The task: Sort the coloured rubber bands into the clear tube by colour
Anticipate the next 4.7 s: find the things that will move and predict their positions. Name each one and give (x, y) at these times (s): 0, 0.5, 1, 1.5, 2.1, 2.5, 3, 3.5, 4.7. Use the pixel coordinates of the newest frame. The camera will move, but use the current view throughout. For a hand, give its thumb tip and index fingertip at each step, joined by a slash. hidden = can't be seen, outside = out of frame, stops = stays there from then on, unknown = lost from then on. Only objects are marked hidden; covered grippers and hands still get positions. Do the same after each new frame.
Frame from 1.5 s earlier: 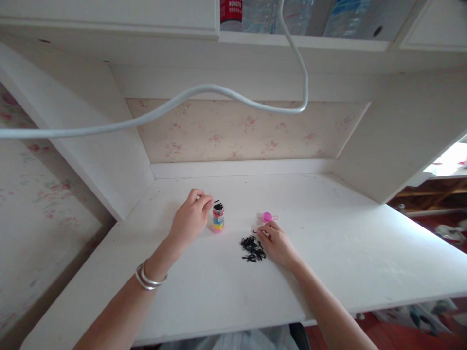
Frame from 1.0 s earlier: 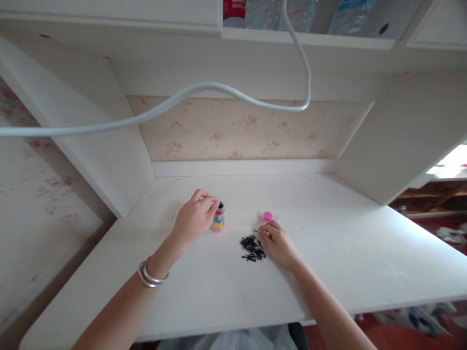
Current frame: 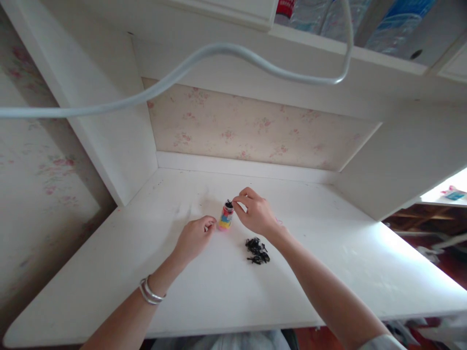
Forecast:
left hand: (214, 225)/(217, 225) (212, 225)/(215, 220) (213, 226)/(218, 227) (214, 226)/(218, 228) (214, 227)/(220, 227) (237, 244)/(242, 245) (249, 254)/(251, 259) (233, 212)/(234, 211) (222, 209)/(231, 200)
right hand: (236, 203)/(232, 204) (235, 204)/(228, 205) (244, 215)/(228, 209) (245, 212)/(230, 205) (258, 213)/(248, 207) (266, 234)/(261, 232) (274, 246)/(262, 243) (266, 246)/(263, 248) (267, 245)/(262, 244)

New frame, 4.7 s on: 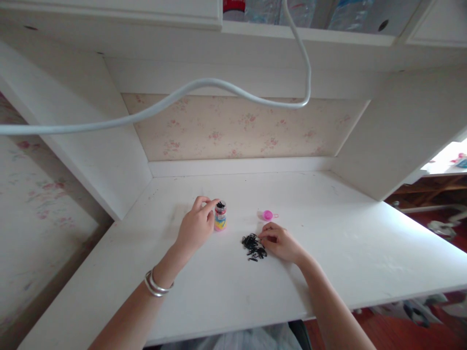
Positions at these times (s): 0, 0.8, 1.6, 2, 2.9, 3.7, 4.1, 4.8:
black rubber band: (258, 238) (261, 237) (220, 202) (218, 206) hidden hidden hidden hidden
left hand: (210, 211)/(219, 201) (206, 215)/(212, 208) (209, 232)/(215, 229) (210, 231)/(214, 230) (210, 232)/(215, 232) (211, 232)/(216, 232) (212, 233)/(216, 233) (214, 235)/(218, 235)
right hand: (262, 240)/(258, 240) (265, 231)/(265, 236) (225, 203)/(222, 205) (222, 206)/(219, 210) (231, 212)/(220, 211) (231, 211)/(218, 207) (230, 212)/(220, 213) (233, 214)/(219, 210)

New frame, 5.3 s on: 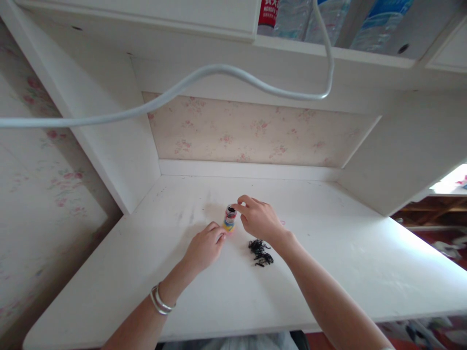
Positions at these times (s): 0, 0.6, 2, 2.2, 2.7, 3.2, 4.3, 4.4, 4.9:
black rubber band: hidden hidden hidden hidden (267, 230) (230, 208) hidden hidden hidden
left hand: (224, 235)/(227, 236) (227, 241)/(231, 243) (227, 207)/(226, 207) (229, 205)/(229, 205) (219, 209)/(220, 210) (212, 233)/(216, 234) (220, 238)/(225, 237) (225, 241)/(230, 241) (261, 261)/(258, 260)
right hand: (245, 213)/(232, 208) (250, 214)/(248, 215) (272, 236)/(268, 240) (272, 236)/(267, 240) (272, 229)/(267, 231) (234, 206)/(231, 208) (253, 203)/(244, 208) (262, 206)/(252, 212) (275, 249)/(267, 245)

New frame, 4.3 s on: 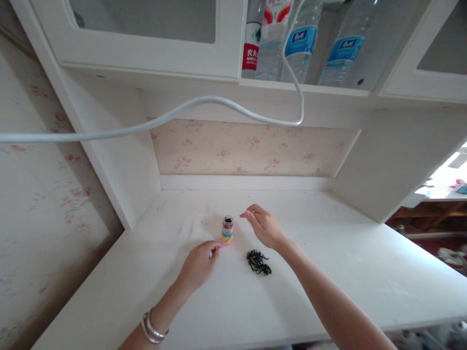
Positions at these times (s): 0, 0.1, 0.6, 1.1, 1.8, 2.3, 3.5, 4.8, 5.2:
black rubber band: hidden hidden (264, 254) (267, 248) (235, 215) hidden hidden hidden hidden
left hand: (217, 249)/(223, 248) (222, 252)/(228, 252) (258, 271)/(256, 270) (251, 258)/(252, 263) (245, 254)/(249, 257) (242, 250)/(246, 253) (229, 215)/(230, 216) (242, 261)/(249, 262) (242, 260)/(246, 260)
right hand: (247, 213)/(240, 219) (255, 216)/(247, 222) (271, 258)/(264, 255) (272, 249)/(269, 253) (240, 216)/(237, 219) (233, 218)/(229, 220) (268, 240)/(264, 242) (262, 251)/(255, 249) (264, 249)/(262, 255)

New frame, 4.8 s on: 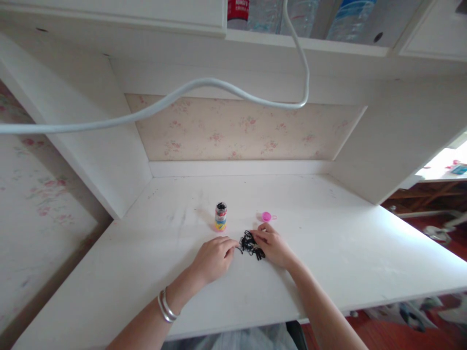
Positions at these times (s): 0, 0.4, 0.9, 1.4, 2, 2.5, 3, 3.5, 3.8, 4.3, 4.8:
black rubber band: hidden hidden hidden (255, 236) (224, 203) (220, 204) hidden hidden hidden hidden hidden
left hand: (234, 248)/(241, 248) (234, 247)/(239, 247) (237, 252)/(239, 253) (236, 249)/(237, 252) (234, 249)/(235, 252) (233, 247)/(233, 250) (229, 239)/(232, 241) (217, 205)/(220, 205) (217, 202)/(219, 202) (215, 203)/(218, 203) (210, 220)/(213, 218)
right hand: (256, 236)/(249, 234) (258, 235)/(256, 240) (255, 236)/(250, 235) (257, 230)/(257, 233) (225, 197)/(226, 199) (224, 204)/(224, 205) (229, 202)/(229, 202) (262, 222)/(262, 224) (262, 223)/(262, 225) (256, 242)/(254, 239) (265, 255)/(260, 257)

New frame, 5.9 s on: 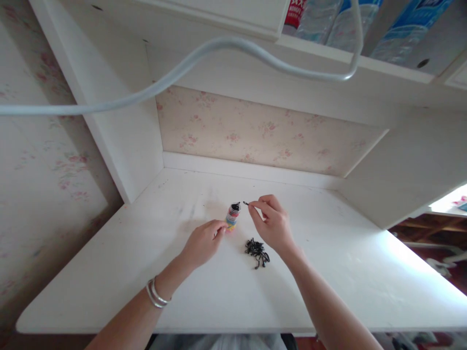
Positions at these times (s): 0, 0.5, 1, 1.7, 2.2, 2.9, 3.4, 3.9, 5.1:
left hand: (224, 229)/(230, 229) (222, 229)/(228, 230) (223, 229)/(229, 229) (238, 216)/(235, 201) (237, 217)/(233, 205) (237, 217)/(233, 205) (237, 217)/(233, 205) (237, 216)/(235, 205) (260, 264)/(258, 261)
right hand: (253, 208)/(248, 207) (243, 203)/(239, 203) (240, 207)/(235, 209) (248, 216)/(234, 211) (248, 220)/(232, 214) (249, 212)/(237, 211) (249, 219)/(230, 210) (249, 217)/(230, 208) (269, 267)/(265, 266)

